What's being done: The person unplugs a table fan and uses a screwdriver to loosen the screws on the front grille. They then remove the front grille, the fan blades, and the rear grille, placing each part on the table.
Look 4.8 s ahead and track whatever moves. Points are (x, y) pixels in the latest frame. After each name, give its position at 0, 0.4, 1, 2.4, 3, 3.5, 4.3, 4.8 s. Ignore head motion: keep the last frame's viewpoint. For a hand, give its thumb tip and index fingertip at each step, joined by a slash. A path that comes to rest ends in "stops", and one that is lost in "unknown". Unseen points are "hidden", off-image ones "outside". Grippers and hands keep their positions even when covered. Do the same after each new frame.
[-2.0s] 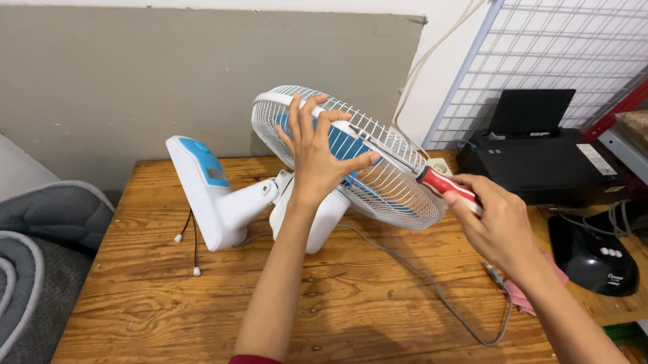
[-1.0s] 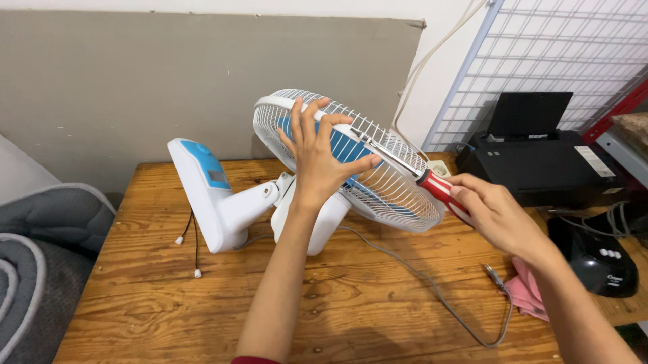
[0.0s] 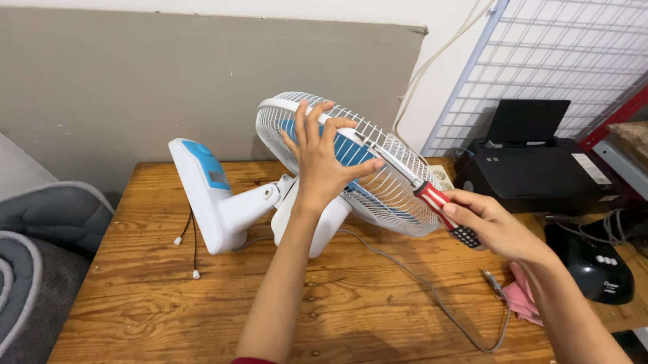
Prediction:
red and white flag-pattern screwdriver: (426, 192) (427, 190) (429, 188) (428, 185) (432, 186) (432, 189) (454, 253) (452, 267)
white and blue table fan: (310, 182) (310, 183) (309, 181) (311, 181) (310, 182) (312, 183) (318, 180) (331, 180)
white plastic grille ring: (354, 146) (354, 147) (354, 145) (356, 146) (355, 147) (357, 148) (360, 156) (368, 160)
left hand: (385, 168)/(354, 131) (386, 169)/(354, 132) (387, 170)/(356, 134) (388, 170)/(356, 133) (388, 171)/(356, 133) (388, 171)/(356, 134) (392, 184)/(361, 147) (396, 186)/(364, 151)
right hand: (445, 205)/(429, 205) (447, 189)/(436, 218) (423, 206)/(449, 188) (427, 186)/(435, 199) (415, 198)/(436, 187) (419, 201)/(438, 184) (442, 253)/(457, 250) (437, 264)/(454, 259)

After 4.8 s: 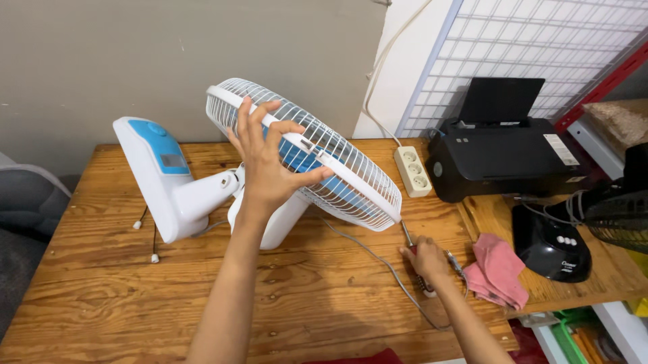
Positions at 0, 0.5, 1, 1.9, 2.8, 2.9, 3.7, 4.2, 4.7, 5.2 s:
red and white flag-pattern screwdriver: (415, 252) (407, 261) (407, 261) (407, 261) (407, 261) (407, 261) (407, 261) (412, 254) (444, 224) (368, 179)
white plastic grille ring: (306, 146) (306, 145) (302, 145) (308, 147) (313, 148) (311, 150) (304, 147) (298, 136) stops
left hand: (335, 174)/(301, 136) (334, 171)/(302, 133) (333, 170)/(301, 133) (331, 174)/(301, 136) (267, 117)/(262, 106) (272, 107)/(261, 110) (338, 207)/(326, 152) (330, 177)/(305, 129) (327, 172)/(302, 122) (328, 172)/(303, 121)
right hand: (400, 248)/(418, 244) (378, 204)/(387, 166) (383, 199)/(387, 171) (381, 205)/(390, 175) (386, 205)/(392, 177) (385, 208)/(391, 180) (373, 204)/(389, 171) (405, 261)/(422, 250) (441, 238)/(442, 242) (381, 197)/(386, 179)

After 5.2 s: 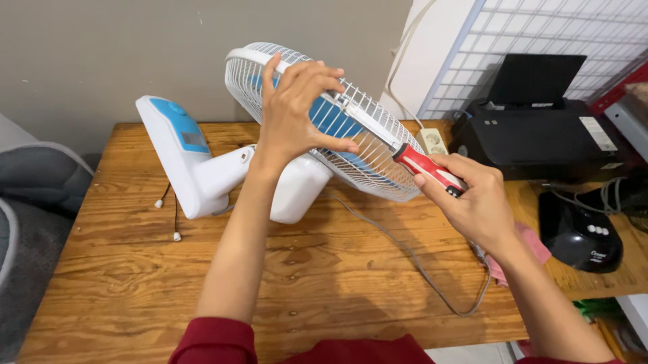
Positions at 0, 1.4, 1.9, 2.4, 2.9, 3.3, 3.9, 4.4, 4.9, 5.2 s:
red and white flag-pattern screwdriver: (408, 157) (408, 146) (410, 142) (416, 137) (410, 143) (416, 145) (412, 146) (411, 149) stops
left hand: (361, 150)/(337, 96) (361, 152)/(339, 96) (362, 147)/(328, 74) (366, 151)/(331, 83) stops
right hand: (418, 176)/(423, 158) (410, 163)/(439, 148) (438, 165)/(425, 157) (429, 160)/(452, 141) (435, 161)/(424, 158) (446, 153)/(437, 176) (429, 169)/(437, 151) (419, 175)/(429, 158) (426, 176)/(424, 155) (421, 170)/(419, 182)

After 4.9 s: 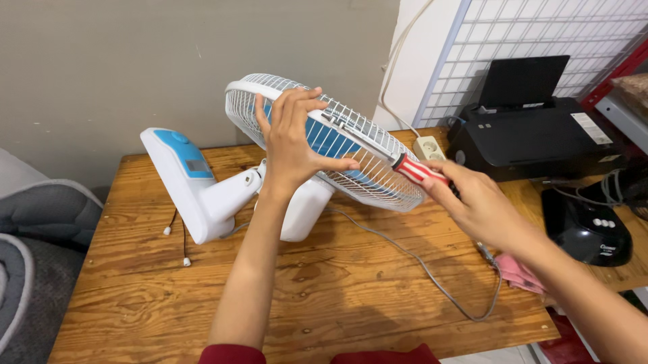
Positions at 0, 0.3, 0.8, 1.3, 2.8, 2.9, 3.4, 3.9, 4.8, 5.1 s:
right hand: (425, 187)/(421, 166) (420, 182)/(419, 193) (416, 182)/(437, 164) (419, 192)/(418, 181) (428, 172)/(427, 197) (427, 169)/(425, 192) (408, 185)/(429, 169) (433, 177)/(426, 197) (421, 186)/(433, 172) (431, 193)/(417, 194)

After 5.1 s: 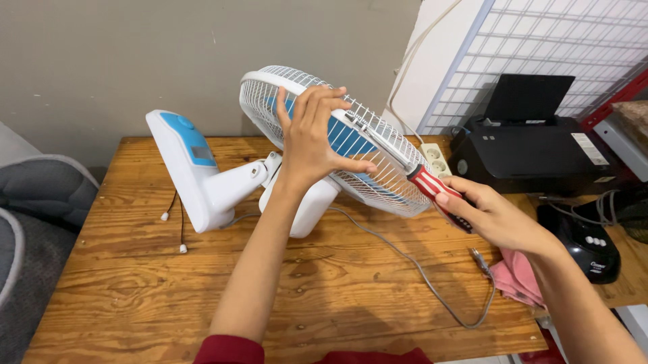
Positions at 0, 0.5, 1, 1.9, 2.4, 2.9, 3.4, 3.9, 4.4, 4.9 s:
red and white flag-pattern screwdriver: (419, 176) (418, 175) (422, 172) (423, 170) (422, 175) (437, 214) (430, 259) (433, 249) stops
white and blue table fan: (297, 158) (298, 158) (296, 157) (297, 157) (298, 157) (299, 156) (303, 159) (308, 159) (309, 164) (308, 166)
white plastic grille ring: (339, 121) (340, 121) (339, 121) (340, 120) (341, 121) (344, 122) (346, 127) (351, 132) (351, 136) (350, 140)
left hand: (379, 175)/(346, 109) (380, 172)/(346, 107) (380, 174)/(347, 108) (381, 170)/(347, 106) (381, 172)/(349, 106) (382, 175)/(350, 108) (383, 177)/(352, 114) (386, 184)/(357, 120) (386, 184)/(363, 127) (393, 197)/(368, 135)
right hand: (440, 196)/(425, 196) (442, 188)/(432, 197) (427, 189)/(441, 165) (425, 196)/(445, 171) (423, 196)/(442, 180) (429, 224)/(449, 209) (433, 268)/(439, 254) (449, 197)/(461, 177) (379, 159)/(389, 147) (384, 167)/(392, 163)

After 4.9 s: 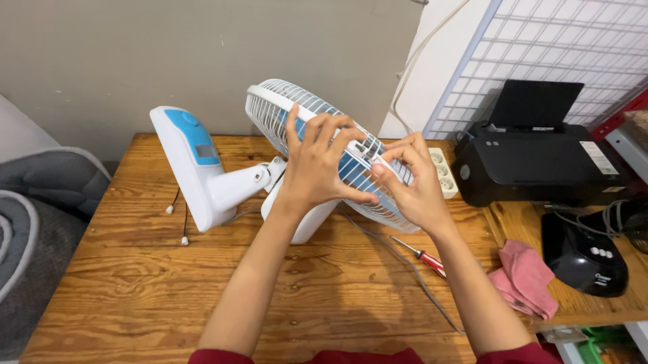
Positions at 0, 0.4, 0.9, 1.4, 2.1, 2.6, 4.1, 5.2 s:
white and blue table fan: (299, 166) (294, 173) (303, 190) (320, 205) (319, 200) (324, 204) (328, 213) (340, 193)
white plastic grille ring: (341, 142) (332, 157) (353, 188) (379, 203) (376, 197) (389, 202) (400, 194) (520, 189)
left hand: (381, 199)/(359, 137) (364, 162)/(347, 146) (345, 171)/(289, 161) (352, 203)/(301, 194) (332, 193)/(287, 181) (340, 185)/(292, 160) (394, 162)/(368, 139) (466, 159)/(458, 158)
right hand: (374, 169)/(382, 165) (369, 203)/(389, 189) (385, 254)/(408, 235) (395, 279)/(423, 264) (284, 131)/(277, 124) (281, 107)/(278, 115) (434, 170)/(430, 172) (589, 229)/(584, 226)

